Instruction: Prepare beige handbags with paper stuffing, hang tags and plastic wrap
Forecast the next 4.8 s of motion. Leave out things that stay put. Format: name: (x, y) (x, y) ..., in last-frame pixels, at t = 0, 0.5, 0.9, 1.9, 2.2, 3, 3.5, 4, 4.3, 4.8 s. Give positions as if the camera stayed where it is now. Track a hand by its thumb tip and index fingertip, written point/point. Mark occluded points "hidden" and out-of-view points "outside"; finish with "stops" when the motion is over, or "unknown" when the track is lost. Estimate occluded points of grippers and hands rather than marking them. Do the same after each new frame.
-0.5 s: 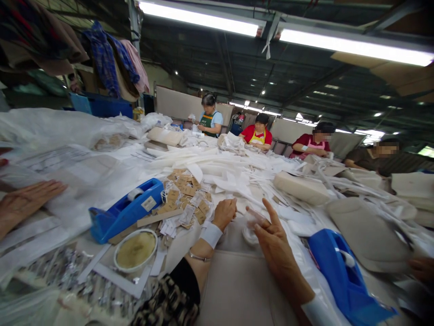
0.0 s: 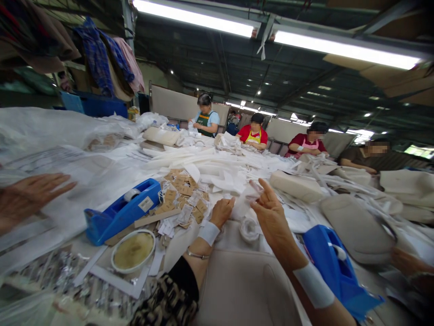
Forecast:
translucent wrapping strip: (244, 199) (229, 263) (225, 286) outside outside outside outside outside outside outside
left hand: (233, 201)/(235, 208) (240, 206)/(237, 217) (245, 215)/(240, 218) (244, 281)/(258, 267) (245, 285)/(257, 272) (244, 287)/(256, 272) (241, 281)/(257, 271) (238, 292)/(253, 288) (242, 305)/(255, 290) (243, 316)/(257, 298)
right hand: (251, 201)/(259, 180) (249, 321)/outside (240, 285)/(225, 263) (259, 306)/(249, 289) outside unknown

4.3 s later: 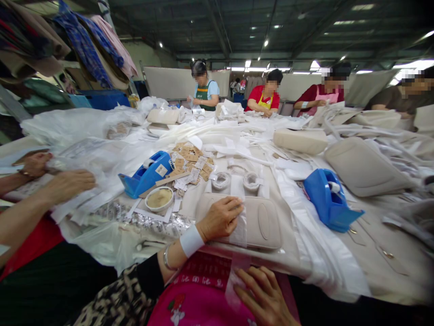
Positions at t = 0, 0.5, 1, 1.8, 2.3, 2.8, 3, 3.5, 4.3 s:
translucent wrapping strip: (239, 246) (240, 238) (239, 247) (237, 255) (239, 220) (241, 221) (238, 209) stops
left hand: (237, 220)/(246, 210) (237, 224)/(248, 214) (240, 232)/(248, 216) (240, 236)/(246, 215) (234, 230)/(244, 215) (238, 230)/(243, 212) (232, 227)/(240, 220) (235, 224)/(238, 203) (232, 225)/(244, 205)
right hand: (249, 298)/(236, 289) (264, 285)/(253, 275) (249, 310)/(233, 286) unknown

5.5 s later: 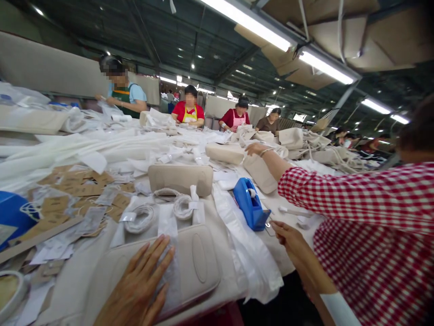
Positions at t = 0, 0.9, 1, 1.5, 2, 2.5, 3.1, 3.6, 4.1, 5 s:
beige handbag with coiled handles: (163, 272) (163, 272) (163, 272) (163, 272) (163, 272) (160, 277) (156, 308) (186, 280) (195, 254) (152, 254)
translucent wrapping strip: (170, 249) (170, 249) (170, 249) (170, 249) (170, 249) (161, 265) (156, 293) (161, 290) (168, 267) hidden
left hand: (162, 281)/(177, 252) (159, 294)/(170, 254) (158, 294)/(169, 254) (163, 292)/(172, 253) (156, 298)/(174, 256) (114, 266)/(103, 238) (132, 262)/(153, 229) (207, 232)/(210, 233) (203, 229)/(214, 228) (203, 241)/(195, 244)
right hand: (271, 224)/(269, 224) (166, 230)/(167, 237) (165, 227)/(167, 231) (161, 225)/(165, 228) (163, 192)/(160, 190) (199, 224)/(203, 217) (203, 270)/(209, 243) (209, 283)/(214, 245) (197, 258)/(214, 220) unknown

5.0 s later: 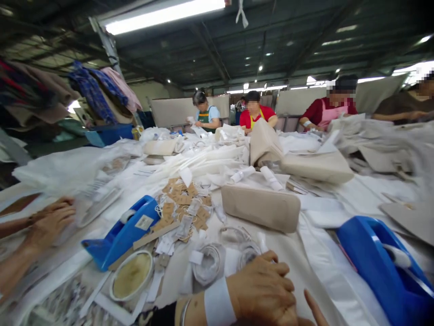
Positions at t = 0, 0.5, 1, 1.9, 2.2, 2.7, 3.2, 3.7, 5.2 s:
beige handbag with coiled handles: (234, 312) (172, 290) (172, 290) outside outside outside outside outside outside
white foam padding sheet: hidden hidden (192, 168) (320, 310) outside outside outside outside outside
left hand: (296, 313)/(283, 310) (234, 250)/(228, 246) (283, 308)/(267, 308) (300, 307)/(290, 312) (300, 303)/(290, 310) (302, 299)/(291, 309) (300, 303)/(293, 305) (304, 306)/(298, 311) (314, 320)/(299, 316)

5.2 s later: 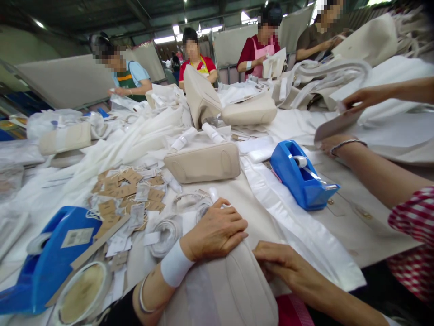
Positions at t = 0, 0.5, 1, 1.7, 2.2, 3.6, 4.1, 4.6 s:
beige handbag with coiled handles: (218, 290) outside outside outside (133, 320) hidden hidden (150, 259)
translucent wrapping strip: (201, 294) outside hidden hidden hidden hidden hidden hidden
folded white foam sheet: hidden hidden hidden hidden hidden hidden (109, 134) (60, 163)

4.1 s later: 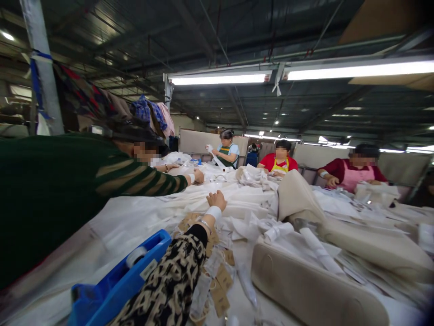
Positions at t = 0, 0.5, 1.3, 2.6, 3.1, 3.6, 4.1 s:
folded white foam sheet: (220, 187) (213, 207) hidden outside outside outside outside
left hand: (226, 201)/(221, 194) (211, 211)/(215, 206) unknown

